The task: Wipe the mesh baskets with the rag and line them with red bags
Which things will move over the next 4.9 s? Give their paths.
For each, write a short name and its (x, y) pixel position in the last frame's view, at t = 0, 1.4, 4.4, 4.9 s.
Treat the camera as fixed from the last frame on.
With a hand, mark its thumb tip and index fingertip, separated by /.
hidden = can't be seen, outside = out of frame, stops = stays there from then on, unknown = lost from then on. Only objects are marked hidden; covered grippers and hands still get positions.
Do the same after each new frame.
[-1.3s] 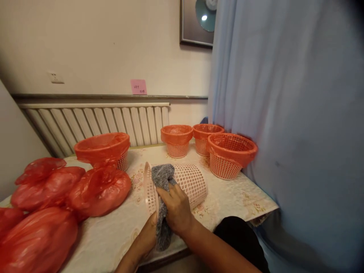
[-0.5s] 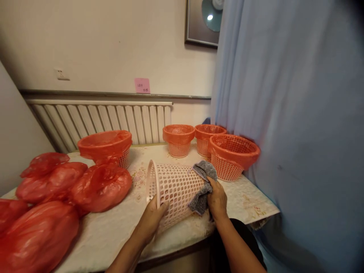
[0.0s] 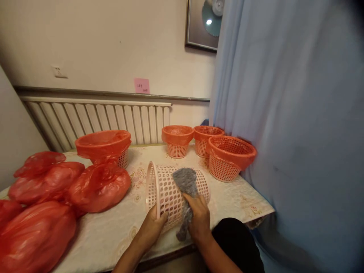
pale pink mesh basket: (176, 194) (152, 187) (142, 193) (142, 193)
gray rag: (187, 193) (181, 206) (177, 209) (177, 209)
empty red plastic bag: hidden hidden (21, 152) (53, 131)
left hand: (170, 210)/(172, 201) (154, 197)/(158, 198) outside outside

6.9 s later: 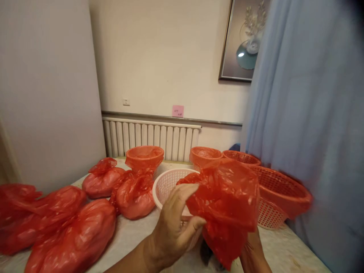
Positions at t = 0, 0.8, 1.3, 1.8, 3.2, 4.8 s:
empty red plastic bag: (225, 205) (194, 177) (196, 161) (184, 159) (198, 198) (154, 192)
left hand: (203, 219)/(200, 189) (134, 150)/(143, 150) (184, 187)/(171, 180) unknown
right hand: (234, 202)/(232, 193) (252, 205)/(257, 202) (241, 199)/(248, 195) (233, 202)/(240, 195) (244, 208)/(243, 207) (199, 182)/(195, 173)

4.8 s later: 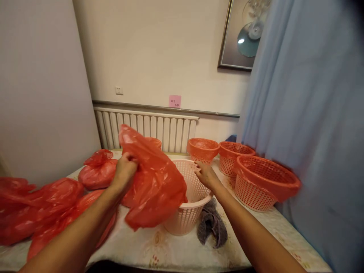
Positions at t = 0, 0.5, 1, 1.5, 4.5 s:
empty red plastic bag: (152, 182) (181, 172) (184, 169) (184, 172) (183, 193)
left hand: (141, 156)/(140, 157) (164, 164)/(164, 162) (153, 168)/(153, 163) (147, 183)/(147, 175) (156, 173)/(157, 173)
right hand: (197, 172)/(193, 163) (196, 158)/(195, 149) (216, 175)/(208, 174) (217, 191)/(214, 186) (214, 181)/(212, 179)

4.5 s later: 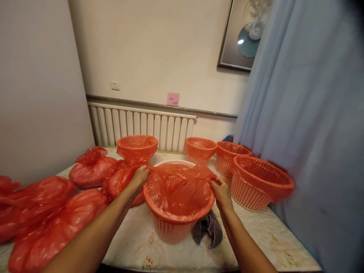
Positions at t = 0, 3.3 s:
empty red plastic bag: (179, 193) (176, 204)
left hand: (152, 173)/(153, 172) (143, 172)/(143, 176)

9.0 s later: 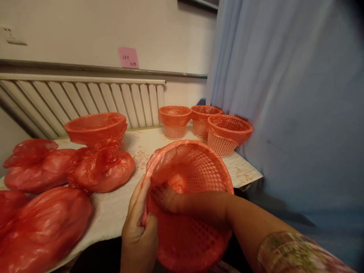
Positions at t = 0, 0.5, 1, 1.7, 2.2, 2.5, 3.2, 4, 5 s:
pale pink mesh basket: (189, 203) (189, 203) (178, 196) (161, 173) (161, 177) (160, 177) (159, 175) (161, 174) (159, 176)
empty red plastic bag: (188, 202) (188, 202) (178, 194) (160, 167) stops
left hand: (153, 211)/(150, 177) (152, 210)/(150, 177) (141, 195)/(134, 168) (113, 165)/(116, 164) (140, 197)/(139, 194) (143, 200)/(139, 192) (127, 200)/(119, 196) (157, 204)/(155, 199) (140, 198)/(137, 194)

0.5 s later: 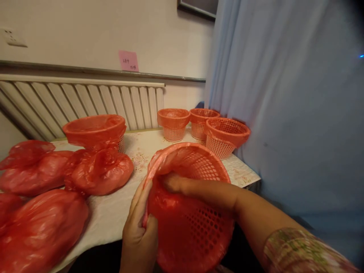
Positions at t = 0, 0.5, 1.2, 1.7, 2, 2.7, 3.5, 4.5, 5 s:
pale pink mesh basket: (189, 205) (177, 198) (160, 175) (160, 179) (159, 178) (158, 176) (161, 175) (159, 178) (158, 175)
empty red plastic bag: (188, 203) (177, 196) (159, 168) (159, 171) (158, 171) (157, 170) (160, 172) (158, 170) (156, 168)
left hand: (152, 211)/(150, 178) (141, 197)/(134, 169) (113, 166)/(116, 166) (139, 199)/(138, 196) (142, 201)/(139, 194) (126, 202)/(118, 198) (156, 206)/(154, 201) (139, 199)/(136, 196) (138, 204)/(136, 208)

